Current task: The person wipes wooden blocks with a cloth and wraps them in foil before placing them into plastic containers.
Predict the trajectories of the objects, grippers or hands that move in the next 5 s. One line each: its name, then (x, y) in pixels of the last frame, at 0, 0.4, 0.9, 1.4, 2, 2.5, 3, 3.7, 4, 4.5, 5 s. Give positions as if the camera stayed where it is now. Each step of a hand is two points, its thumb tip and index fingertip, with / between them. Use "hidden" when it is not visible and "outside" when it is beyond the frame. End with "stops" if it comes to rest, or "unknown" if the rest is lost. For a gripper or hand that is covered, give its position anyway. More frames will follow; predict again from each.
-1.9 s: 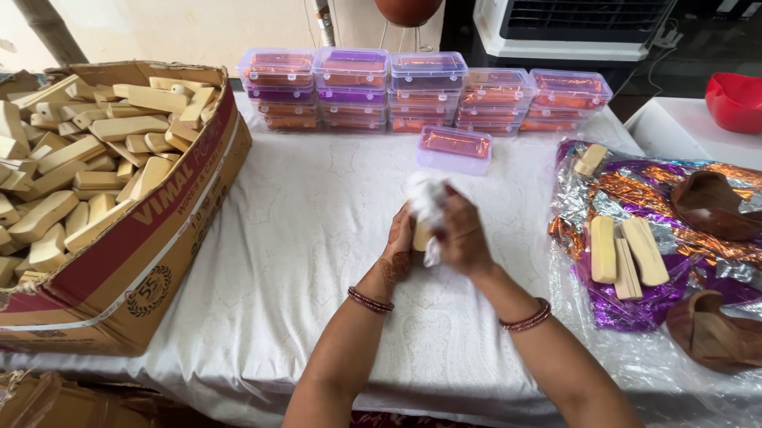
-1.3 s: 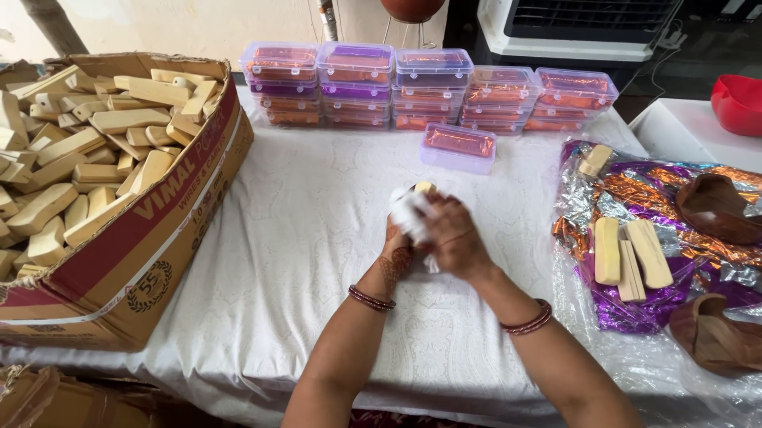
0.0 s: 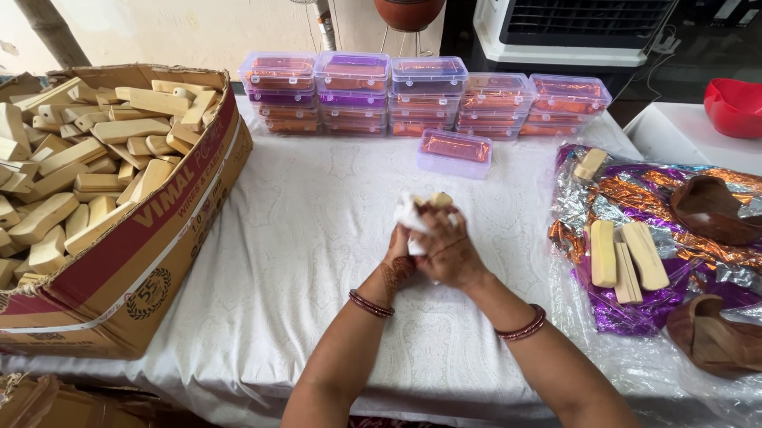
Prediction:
white cloth: (412, 219) (453, 193) (447, 188) (451, 187) (456, 198) (435, 227) (415, 234) (434, 233) (422, 235) (417, 228) (424, 230)
pale wooden block: (438, 204) (435, 239) (435, 233) (432, 233) (433, 241) (427, 245) (442, 210) (424, 249) (418, 215) stops
left hand: (401, 206)/(435, 200) (432, 217)/(441, 207) (434, 215)/(444, 207) (425, 215)/(435, 212) (422, 211)/(440, 220) (423, 213)/(439, 212) (412, 207)/(429, 202) (421, 213)/(435, 211) (416, 207)/(423, 195) (409, 210)/(415, 197) (417, 209)/(426, 204)
right hand: (410, 252)/(401, 222) (448, 213)/(465, 189) (448, 211)/(451, 184) (446, 208)/(453, 175) (434, 220)/(437, 193) (423, 233)/(422, 207) (409, 248)/(402, 227) (424, 235)/(424, 203) (424, 233)/(421, 216) (421, 237)/(417, 211) (427, 232)/(427, 205)

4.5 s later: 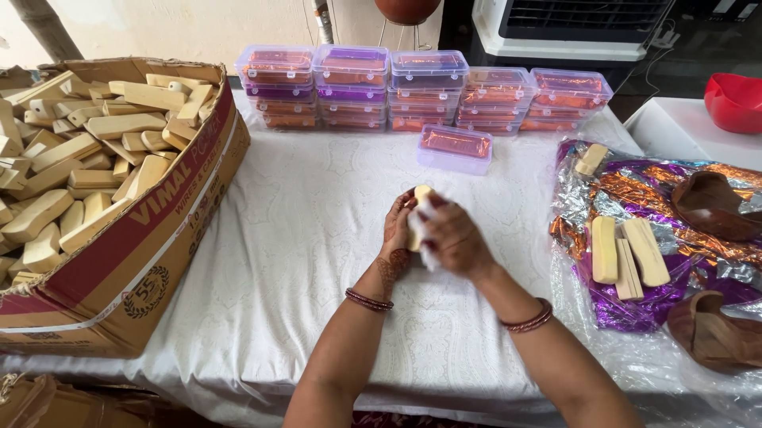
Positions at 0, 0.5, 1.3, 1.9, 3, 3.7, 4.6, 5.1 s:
white cloth: (421, 224) (428, 226) (444, 239) (435, 262) (425, 225) (420, 232) (437, 220) (420, 229)
pale wooden block: (418, 215) (421, 216) (430, 246) (397, 211) (411, 201) (403, 205) (418, 231) (417, 209)
left hand: (412, 205)/(417, 193) (420, 205)/(429, 200) (432, 221)/(442, 220) (388, 204)/(379, 182) (361, 197)/(404, 186) (354, 196)/(393, 187) (415, 209)/(427, 210) (386, 193)/(417, 184)
right hand: (425, 233)/(422, 207) (432, 228)/(431, 201) (438, 220)/(437, 194) (426, 229)/(430, 204) (408, 251)/(397, 238) (422, 255)/(400, 245) (437, 214)/(434, 198) (420, 242)/(417, 236)

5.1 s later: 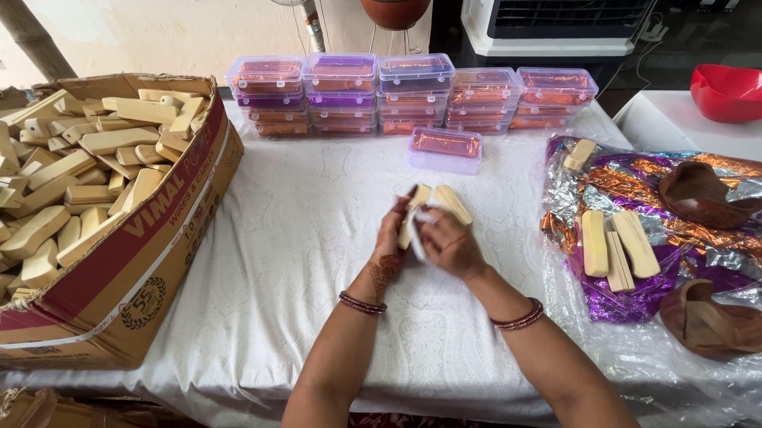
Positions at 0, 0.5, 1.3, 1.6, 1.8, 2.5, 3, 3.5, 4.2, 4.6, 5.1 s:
white cloth: (416, 231) (402, 231) (430, 218) (409, 240) (431, 228) (435, 231) (430, 209) (416, 220) (449, 198) (415, 238) (442, 232)
pale wooden block: (412, 212) (408, 202) (418, 239) (408, 200) (419, 238) (419, 233) (416, 234) (416, 209) (420, 230) (387, 206) (423, 225)
left hand: (381, 197)/(411, 187) (367, 199)/(396, 197) (418, 212)/(431, 205) (384, 206)/(402, 197) (416, 214)/(431, 222) (411, 214)/(427, 206) (399, 213)/(416, 205) (396, 211)/(402, 197) (411, 212)/(424, 209) (374, 207)/(381, 196) (419, 243)/(394, 187)
right hand: (416, 244)/(413, 238) (398, 247)/(398, 237) (434, 214)/(435, 189) (406, 249)/(394, 237) (429, 215)/(422, 199) (423, 221)/(432, 189) (423, 218)/(416, 214) (412, 235)/(408, 237) (428, 207)/(417, 196) (415, 250)/(402, 234) (452, 216)/(446, 210)

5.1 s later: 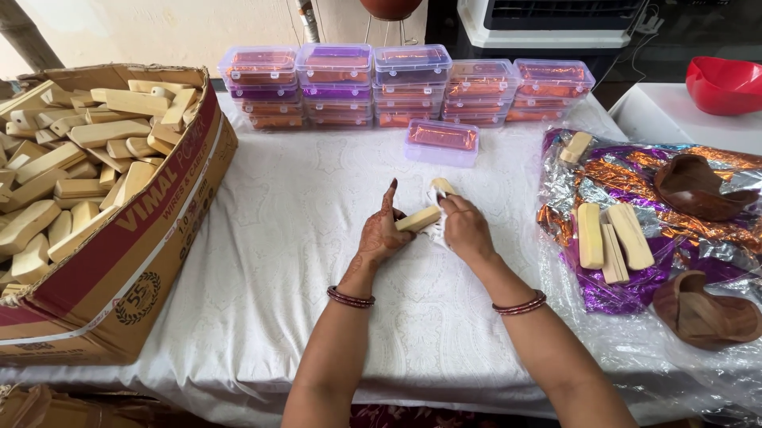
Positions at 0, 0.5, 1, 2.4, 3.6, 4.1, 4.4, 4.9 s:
white cloth: (437, 226) (440, 228) (438, 229) (403, 225) (403, 210) (402, 205) (443, 207) (450, 219)
pale wooden block: (418, 219) (420, 221) (419, 221) (388, 185) (418, 185) (415, 185) (415, 213) (428, 218)
left hand: (413, 237)/(389, 181) (417, 241)/(389, 177) (418, 238)/(393, 176) (389, 202)/(381, 187) (380, 190)/(414, 195) (379, 188)/(411, 195) (395, 195)/(418, 202) (426, 207)/(431, 208)
right hand: (446, 210)/(440, 204) (440, 206)/(440, 204) (433, 211)/(441, 207) (413, 256)/(410, 235) (401, 227)/(394, 207) (402, 236)/(394, 214) (438, 205)/(439, 185) (449, 204)/(450, 184)

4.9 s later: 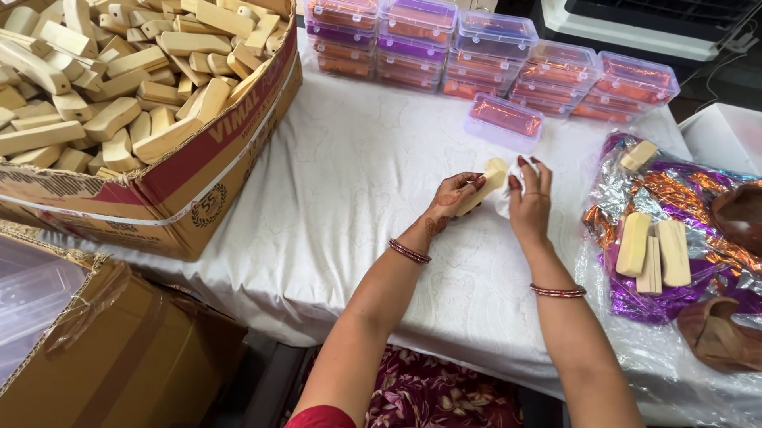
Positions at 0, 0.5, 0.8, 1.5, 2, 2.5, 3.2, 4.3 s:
white cloth: (506, 194) (507, 197) (454, 190) (470, 194) (457, 195) (449, 190) (456, 197) (462, 187)
pale wooden block: (480, 189) (479, 201) (474, 171) (474, 166) (473, 162) (464, 169) hidden (461, 192)
left hand: (482, 178)/(484, 180) (484, 190)/(489, 186) (471, 178)/(475, 175) (453, 171)/(478, 185) (448, 164)/(469, 165) (458, 176)/(459, 163) (463, 176)/(475, 175) (456, 172)/(468, 171)
right hand: (509, 178)/(516, 158) (509, 177)/(515, 159) (447, 200)/(444, 188) (454, 196)/(457, 167) (446, 200)/(446, 174) (447, 200)/(449, 176) (442, 205)/(444, 175) (448, 210)/(451, 181)

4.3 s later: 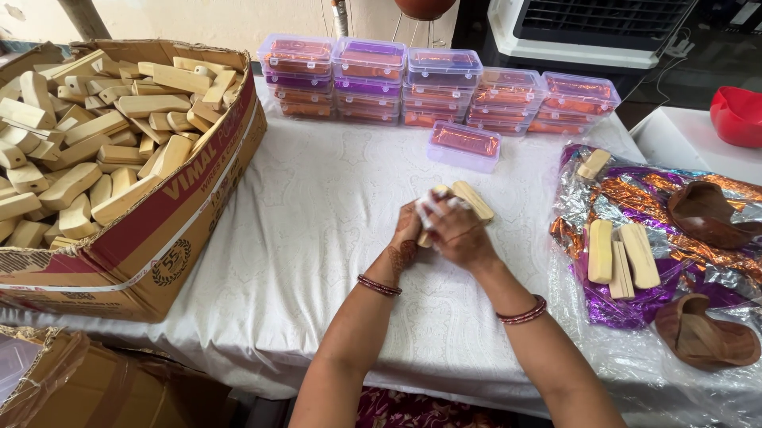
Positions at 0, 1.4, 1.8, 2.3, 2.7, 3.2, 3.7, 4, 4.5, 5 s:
white cloth: (427, 212) (456, 197) (442, 239) (421, 221) (471, 219) (439, 231) (457, 215) (463, 227) (460, 221) (463, 220)
pale wooden block: (432, 214) (434, 214) (431, 236) (442, 192) (432, 208) (420, 214) (408, 219) stops
pale wooden block: (473, 201) (473, 201) (473, 201) (473, 201) (473, 201) (476, 214) (449, 231) (453, 226) (457, 226) (464, 227)
left hand: (423, 196)/(434, 194) (442, 206)/(440, 192) (421, 193)/(442, 202) (433, 199)/(442, 195) (433, 215)/(431, 198) (419, 190)/(432, 182) (447, 240)/(447, 210) (445, 237)/(443, 183) (449, 233)/(445, 180) (456, 231)/(450, 187)
right hand: (418, 234)/(416, 207) (459, 201)/(457, 194) (433, 223)/(430, 198) (408, 241)/(402, 218) (460, 217)/(477, 192) (439, 228)/(433, 214) (462, 223)/(462, 205) (459, 219)/(455, 197) (456, 214)/(453, 193) (463, 214)/(463, 195)

